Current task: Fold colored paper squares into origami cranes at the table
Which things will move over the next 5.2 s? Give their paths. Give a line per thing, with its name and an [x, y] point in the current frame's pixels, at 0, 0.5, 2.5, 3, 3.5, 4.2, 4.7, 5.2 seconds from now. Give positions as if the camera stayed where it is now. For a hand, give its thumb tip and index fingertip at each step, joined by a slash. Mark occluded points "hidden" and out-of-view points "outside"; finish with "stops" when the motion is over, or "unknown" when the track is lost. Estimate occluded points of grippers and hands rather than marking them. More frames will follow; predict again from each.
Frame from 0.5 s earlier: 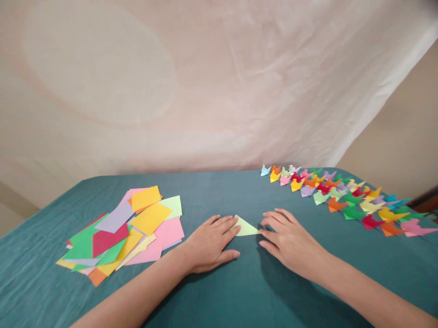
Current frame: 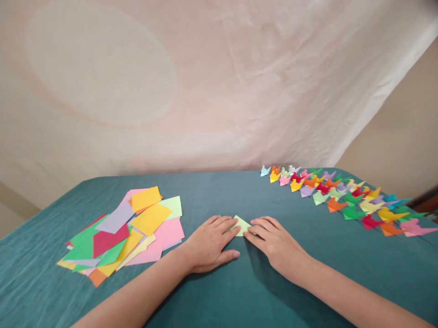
left hand: [240, 256]/[243, 231] [241, 259]/[245, 236] [225, 251]/[226, 249] [228, 234]/[224, 238] [228, 236]/[234, 224] [232, 243]/[237, 232] [234, 251]/[239, 232] [230, 240]/[235, 242]
right hand: [256, 242]/[244, 237] [254, 240]/[245, 238] [281, 298]/[262, 304] unknown

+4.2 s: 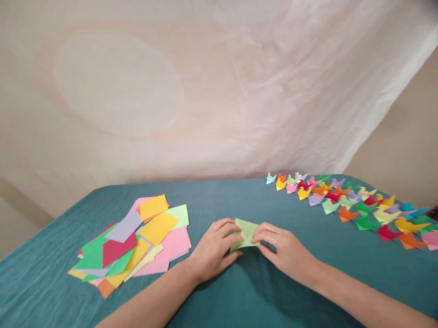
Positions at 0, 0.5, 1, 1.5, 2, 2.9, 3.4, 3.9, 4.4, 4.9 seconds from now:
left hand: [241, 254]/[246, 242] [244, 262]/[248, 242] [238, 251]/[244, 253] [239, 242]/[237, 252] [269, 296]/[264, 248] [263, 296]/[258, 247] [263, 295]/[259, 248] stops
right hand: [261, 242]/[254, 247] [268, 241]/[264, 243] [265, 243]/[263, 248] [260, 233]/[259, 241] [259, 232]/[257, 239] [257, 232]/[255, 233] [256, 233]/[252, 234] [257, 233]/[256, 235] stops

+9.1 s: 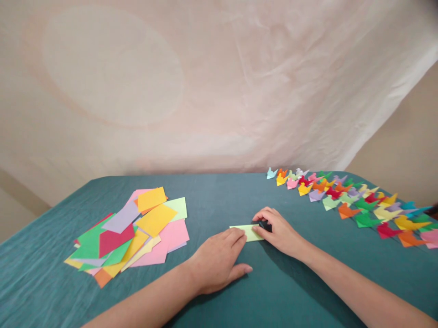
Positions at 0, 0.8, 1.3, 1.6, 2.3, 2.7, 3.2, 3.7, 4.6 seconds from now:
left hand: [252, 273]/[249, 241] [254, 275]/[250, 242] [254, 276]/[250, 241] [254, 277]/[250, 241] [254, 277]/[251, 243] [249, 271]/[240, 247] [238, 262]/[234, 252] [234, 253]/[235, 253] [243, 251]/[249, 224]
right hand: [256, 226]/[254, 223] [257, 250]/[246, 245] [272, 247]/[263, 247] [274, 241]/[264, 243] [260, 250]/[250, 245] [263, 250]/[252, 249] [261, 246]/[251, 249] [255, 263]/[246, 261] [253, 245]/[242, 231]

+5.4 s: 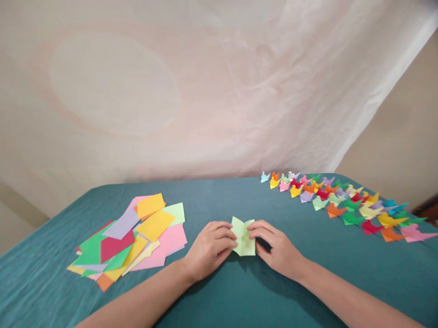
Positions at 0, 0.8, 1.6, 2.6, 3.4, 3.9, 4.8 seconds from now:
left hand: [233, 248]/[240, 249] [233, 240]/[235, 244] [253, 282]/[252, 242] [251, 282]/[250, 243] unknown
right hand: [259, 243]/[250, 242] [252, 239]/[252, 248] [253, 231]/[252, 235] [254, 233]/[250, 233] [255, 229]/[254, 233] [252, 238]/[244, 238] [252, 247]/[242, 239]

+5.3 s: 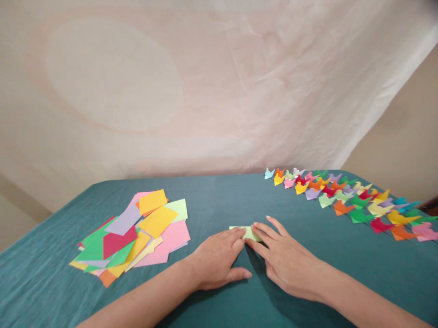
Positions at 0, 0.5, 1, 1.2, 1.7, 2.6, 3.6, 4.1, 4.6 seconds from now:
light green origami paper: [246, 233] [247, 234] [247, 234] [247, 234] [246, 233] [244, 235] [247, 236] [248, 222] [245, 225]
left hand: [253, 281]/[251, 241] [252, 283]/[249, 244] [252, 283]/[251, 246] [252, 284]/[253, 245] [252, 282]/[254, 244] [243, 268]/[237, 248] [235, 244]/[238, 226] [241, 229]/[237, 204] [244, 231]/[245, 217]
right hand: [266, 261]/[246, 242] [270, 261]/[249, 244] [278, 258]/[259, 247] [281, 257]/[261, 248] [265, 254]/[249, 244] [266, 251]/[254, 247] [250, 240]/[248, 230] [251, 222]/[256, 229] [249, 228]/[254, 235]

